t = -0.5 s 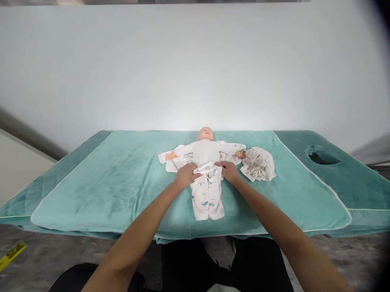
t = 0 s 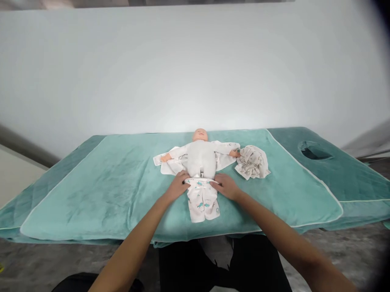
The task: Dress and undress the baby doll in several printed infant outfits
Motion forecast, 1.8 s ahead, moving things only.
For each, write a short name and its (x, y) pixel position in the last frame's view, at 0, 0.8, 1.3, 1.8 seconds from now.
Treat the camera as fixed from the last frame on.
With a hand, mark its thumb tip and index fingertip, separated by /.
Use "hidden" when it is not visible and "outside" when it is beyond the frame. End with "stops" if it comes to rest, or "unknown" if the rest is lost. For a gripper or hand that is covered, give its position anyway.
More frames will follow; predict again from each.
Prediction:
left hand: (189, 185)/(191, 184) (198, 210)/(191, 203) (204, 227)/(197, 193) (200, 220)/(196, 199)
right hand: (211, 183)/(218, 188) (210, 200)/(213, 194) (213, 221)/(213, 193) (218, 216)/(215, 203)

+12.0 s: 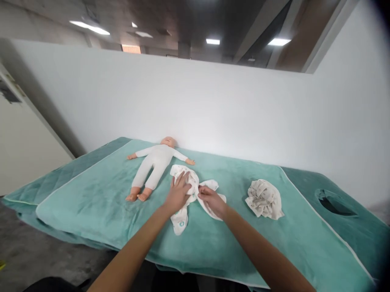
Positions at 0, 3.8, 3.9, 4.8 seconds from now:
right hand: (198, 197)/(193, 198) (235, 196)/(232, 197) (243, 197)/(240, 194) (258, 198)/(263, 193)

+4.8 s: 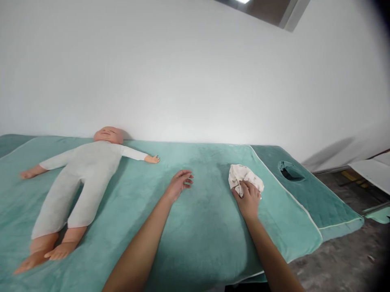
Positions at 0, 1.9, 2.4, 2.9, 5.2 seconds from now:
cream printed baby shirt: (245, 179) (198, 209) hidden hidden (181, 171)
cream printed baby pants: hidden (244, 172) (271, 173) hidden (268, 208)
left hand: (190, 174)/(191, 173) (196, 190)/(195, 176) unknown
right hand: (237, 189)/(241, 182) (251, 189)/(255, 179) (307, 199)/(293, 193) unknown

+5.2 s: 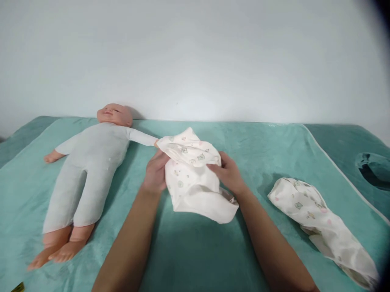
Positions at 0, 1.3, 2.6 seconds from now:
cream printed baby shirt: (194, 174) (208, 179) outside
left hand: (175, 150)/(179, 149) (201, 167)/(206, 155) unknown
right hand: (210, 163)/(210, 158) (213, 170)/(211, 168) outside/(366, 287)

